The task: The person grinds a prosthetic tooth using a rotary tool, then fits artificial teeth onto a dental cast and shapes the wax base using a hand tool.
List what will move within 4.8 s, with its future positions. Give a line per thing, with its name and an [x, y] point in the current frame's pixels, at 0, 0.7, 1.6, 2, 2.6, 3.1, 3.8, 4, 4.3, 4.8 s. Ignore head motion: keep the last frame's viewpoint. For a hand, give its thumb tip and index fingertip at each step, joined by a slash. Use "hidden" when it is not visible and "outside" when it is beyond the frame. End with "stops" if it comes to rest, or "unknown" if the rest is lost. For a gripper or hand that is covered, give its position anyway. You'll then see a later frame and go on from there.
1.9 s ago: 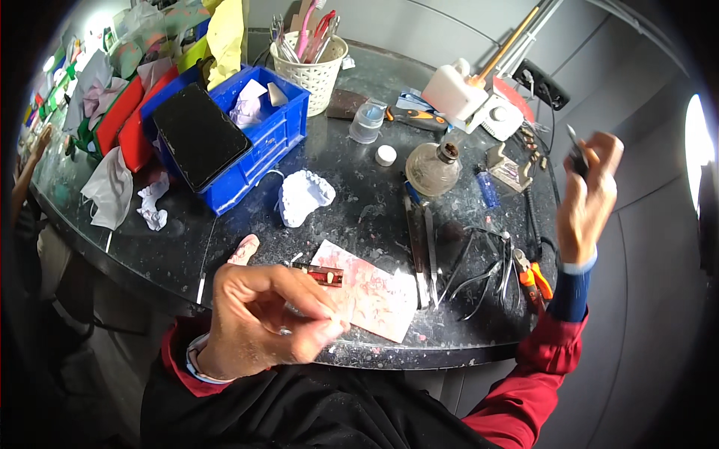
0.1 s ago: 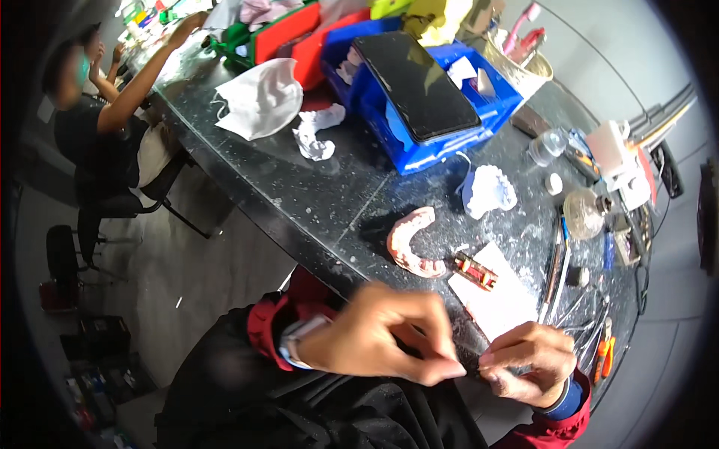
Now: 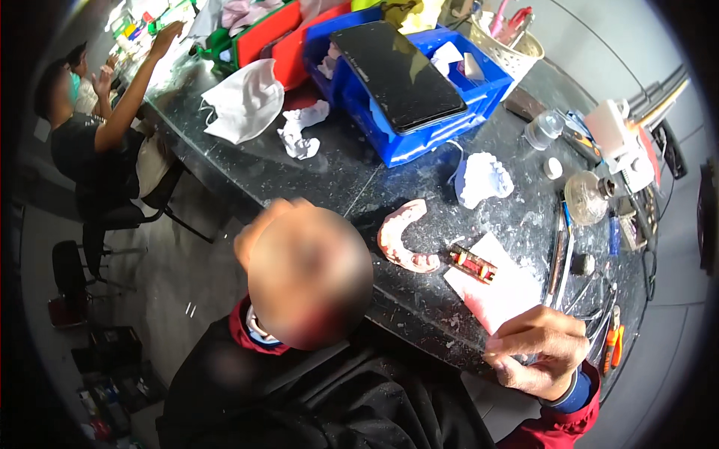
pink dental cast with wax and teeth: [395, 237] [428, 276] [499, 285] [498, 286] [499, 288] [500, 291] [498, 305] [492, 321] [490, 327] [493, 321]
left hand: [358, 257]/[327, 237] [446, 326]/[440, 225] [508, 323]/[503, 223] [508, 323]/[508, 227] [517, 340]/[504, 230] [507, 345]/[509, 239] [490, 326]/[504, 245] [489, 325]/[507, 287] [493, 327]/[501, 328] [489, 310]/[506, 289]
right hand: [491, 360]/[496, 346] [461, 371]/[466, 358] [564, 312]/[551, 299] [555, 307]/[543, 298] [550, 308]/[540, 296] [559, 308]/[543, 297] [556, 315]/[560, 297] [514, 330]/[533, 315] [514, 332]/[528, 322] [492, 341]/[527, 313]

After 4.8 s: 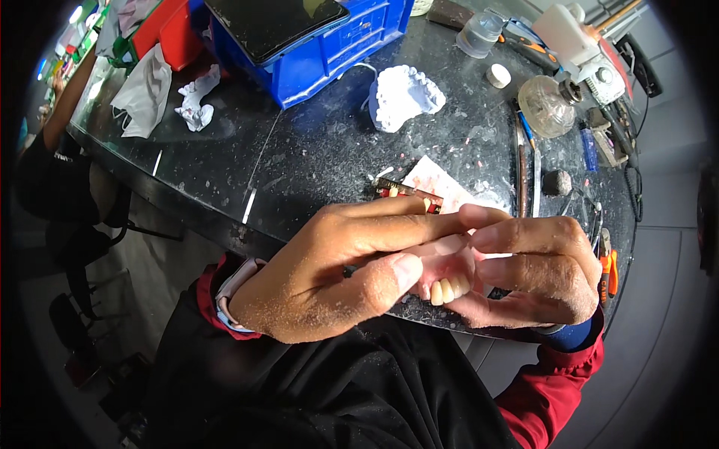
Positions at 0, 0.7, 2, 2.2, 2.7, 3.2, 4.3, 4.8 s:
pink dental cast with wax and teeth: [443, 273] [439, 282] [436, 277] [436, 275] [434, 278] [428, 283] [429, 279] [445, 241]
left hand: [418, 265]/[453, 228] [436, 274]/[448, 266] [423, 267]/[445, 249] [426, 265]/[450, 243] [426, 262]/[457, 244] [420, 253]/[448, 261] [419, 243]/[459, 273] [390, 204]/[460, 253]
right hand: [447, 297]/[484, 260] [440, 305]/[459, 296] [442, 299]/[451, 281] [439, 300]/[449, 282] [446, 283]/[458, 274] [452, 275]/[459, 272] [470, 276]/[478, 254] [488, 260]/[510, 201]

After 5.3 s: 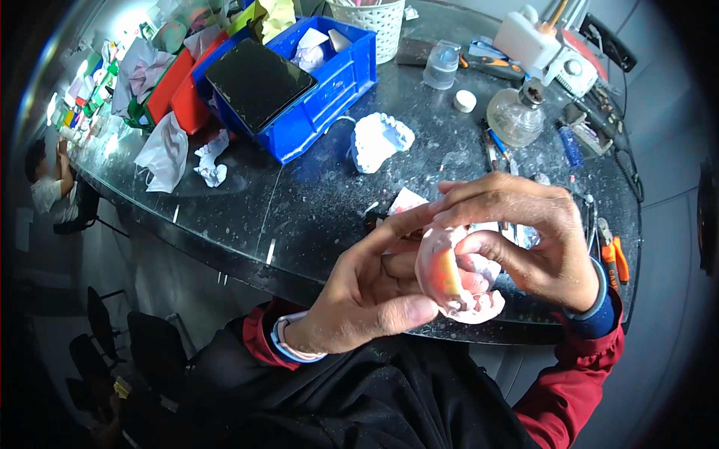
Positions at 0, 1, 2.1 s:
pink dental cast with wax and teeth: [449, 273] [417, 237] [410, 245]
left hand: [431, 299]/[441, 208] [442, 287]/[369, 196] [433, 292]/[355, 199]
right hand: [468, 250]/[451, 220] [458, 268]/[457, 241] [449, 286]/[453, 245]

